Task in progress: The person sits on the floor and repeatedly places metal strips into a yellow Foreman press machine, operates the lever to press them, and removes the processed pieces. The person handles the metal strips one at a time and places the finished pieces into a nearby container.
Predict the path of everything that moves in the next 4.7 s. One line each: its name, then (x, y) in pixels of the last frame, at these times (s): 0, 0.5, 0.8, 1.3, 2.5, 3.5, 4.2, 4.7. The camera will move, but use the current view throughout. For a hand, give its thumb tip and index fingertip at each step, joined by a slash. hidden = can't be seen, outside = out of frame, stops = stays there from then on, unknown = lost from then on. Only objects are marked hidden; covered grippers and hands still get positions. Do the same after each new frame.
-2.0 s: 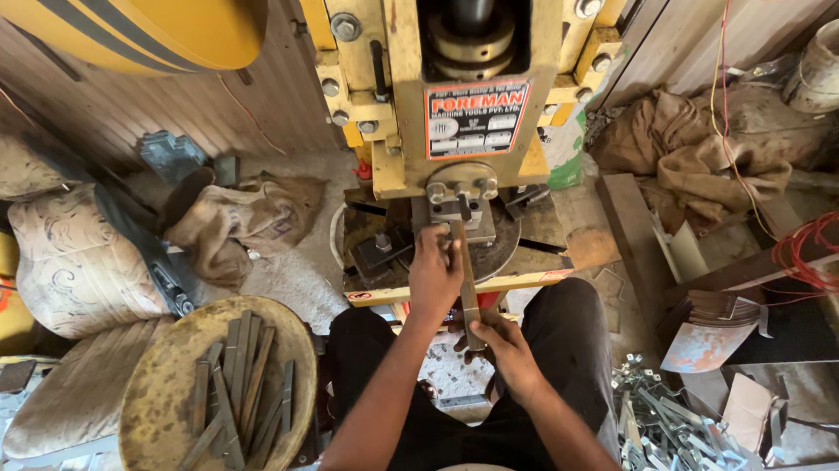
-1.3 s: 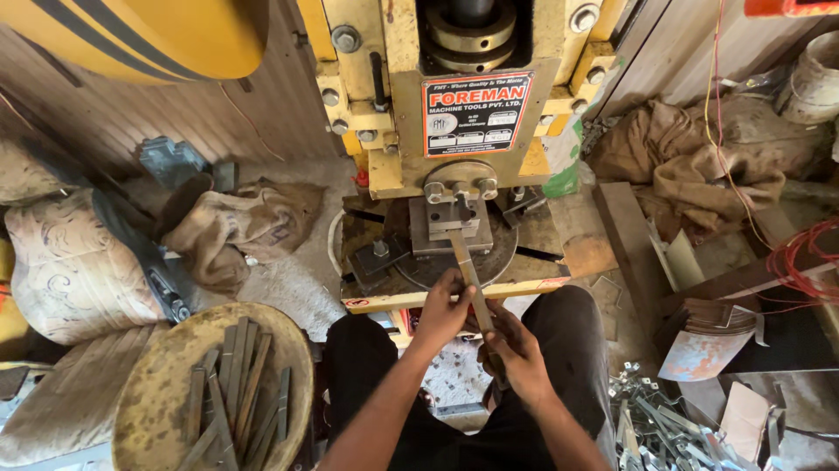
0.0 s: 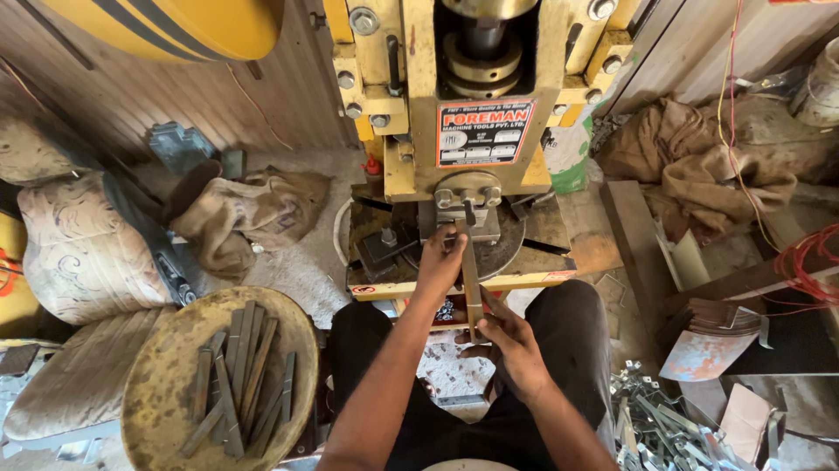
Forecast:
flat metal strip: (471, 281) (375, 363) hidden hidden hidden hidden hidden hidden
flat metal strip: (228, 406) hidden hidden hidden (489, 278) (472, 294) (540, 341) (480, 279)
left hand: (465, 238)/(462, 234) (379, 342)/(376, 335) (230, 448)/(221, 449) (237, 389)/(224, 391) (486, 272)/(486, 262) (465, 245)/(468, 240) (500, 345)/(497, 331) (473, 275)/(468, 276)
right hand: (483, 321)/(477, 292) (468, 368)/(455, 358) (438, 360)/(426, 353) (458, 358)/(450, 350) (491, 326)/(496, 294) (480, 339)/(480, 300) (551, 340)/(524, 364) (489, 329)/(490, 296)

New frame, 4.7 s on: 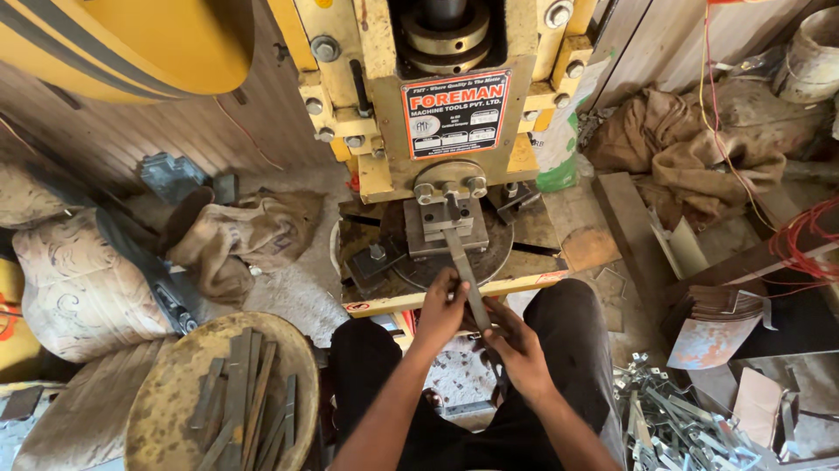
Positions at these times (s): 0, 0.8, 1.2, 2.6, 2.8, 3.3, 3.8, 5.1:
flat metal strip: (468, 284) (461, 293) (455, 296) hidden hidden hidden hidden hidden
flat metal strip: (237, 386) (237, 386) (237, 386) (237, 386) (228, 377) (278, 341) (459, 298) (465, 295)
left hand: (466, 282)/(462, 284) (453, 255)/(448, 246) (447, 252)/(441, 243) (246, 470)/outside (255, 381)/(235, 380) (286, 342)/(284, 334) (459, 300)/(458, 300) (459, 255)/(458, 244)
right hand: (485, 334)/(485, 301) (476, 342)/(473, 307) (465, 337)/(463, 301) (464, 384)/(457, 380) (454, 384)/(450, 382) (496, 381)/(491, 377) (480, 336)/(472, 318) (478, 331)/(477, 298)

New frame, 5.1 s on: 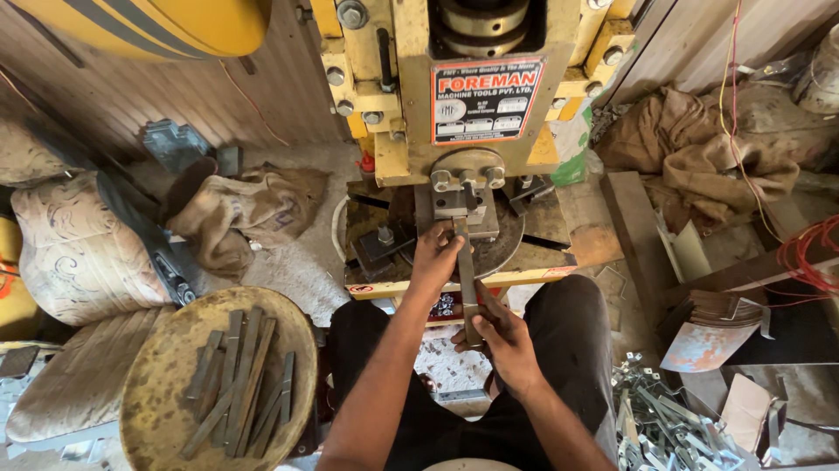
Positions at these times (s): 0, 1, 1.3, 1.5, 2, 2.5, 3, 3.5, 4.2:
flat metal strip: (467, 280) (471, 282) (472, 280) (467, 285) (471, 281) (471, 280) (449, 299) hidden hidden
flat metal strip: (244, 370) (244, 370) (244, 370) (244, 370) (244, 370) (244, 370) (244, 370) (244, 370) (245, 297)
left hand: (462, 239)/(461, 227) (475, 278)/(472, 279) (469, 259)/(467, 260) (461, 239)/(456, 232) (464, 236)/(460, 229) (467, 232)/(463, 227) (456, 274)/(457, 268) (250, 407)/(245, 403) (252, 304)/(246, 291)
right hand: (477, 317)/(478, 283) (490, 326)/(484, 300) (486, 330)/(483, 297) (477, 335)/(475, 297) (482, 327)/(482, 290) (485, 323)/(481, 289) (457, 350)/(445, 338) (451, 346)/(440, 333) (469, 348)/(460, 338)

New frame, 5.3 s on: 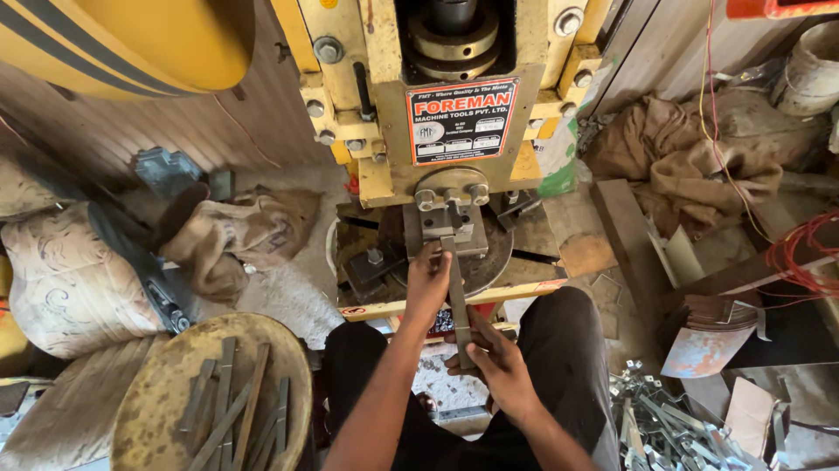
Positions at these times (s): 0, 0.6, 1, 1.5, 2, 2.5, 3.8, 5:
flat metal strip: (458, 301) (461, 300) (465, 307) (472, 317) (469, 295) (460, 301) (327, 413) hidden
rusty metal strip: (253, 406) (253, 406) (253, 406) (253, 406) (253, 406) (253, 406) (253, 406) (402, 347)
left hand: (451, 252)/(449, 247) (454, 251)/(454, 247) (456, 256)/(437, 254) (481, 311)/(474, 305) (470, 280)/(469, 280) (455, 255)/(453, 248) (342, 383)/(337, 372) (407, 332)/(407, 330)
right hand: (469, 346)/(468, 310) (473, 339)/(471, 307) (471, 331)/(460, 319) (512, 327)/(487, 315) (490, 348)/(481, 319) (473, 350)/(470, 313) (442, 389)/(429, 380) (447, 370)/(437, 345)

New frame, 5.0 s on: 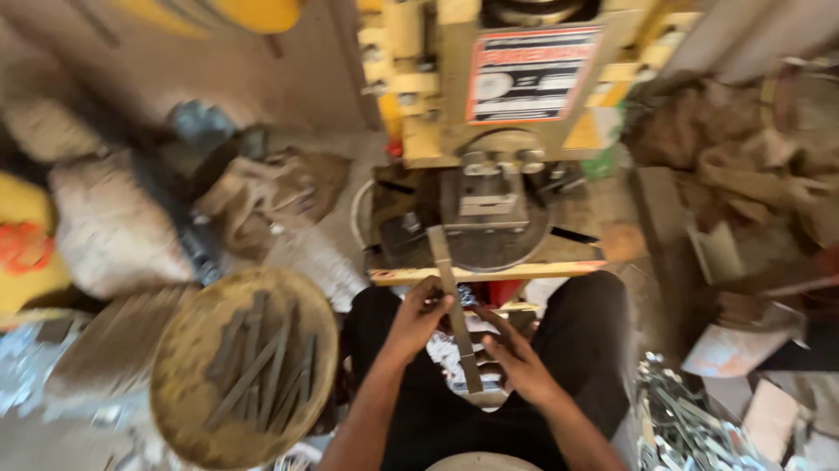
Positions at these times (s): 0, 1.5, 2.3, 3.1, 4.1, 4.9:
rusty metal strip: (455, 309) (533, 275) (603, 341) (543, 282) (541, 272) outside
left hand: (452, 297)/(452, 296) (511, 226)/(507, 217) (545, 340)/(551, 327) (514, 225)/(507, 220) (514, 223)/(511, 224) (304, 409)/(300, 403)
right hand: (487, 340)/(479, 315) (526, 323)/(525, 289) (616, 324)/(569, 323) (527, 337)/(529, 295) (527, 328)/(528, 289) (485, 349)/(470, 338)

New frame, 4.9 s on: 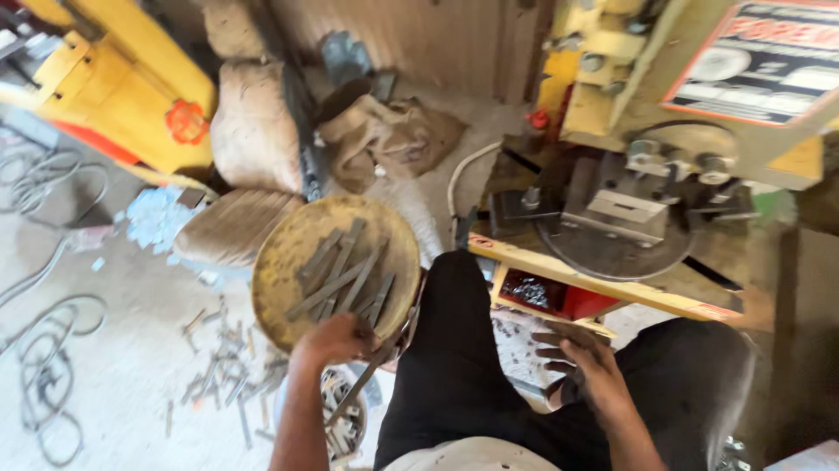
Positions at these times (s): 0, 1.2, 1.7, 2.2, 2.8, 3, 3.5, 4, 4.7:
flat metal strip: (363, 275) (505, 243) (565, 248) (623, 252) (619, 272) (613, 296) (609, 295) (608, 292) (664, 399)
left hand: (373, 337)/(370, 331) (495, 266)/(494, 264) unknown
right hand: (563, 342)/(548, 327) (555, 324)/(543, 308) unknown

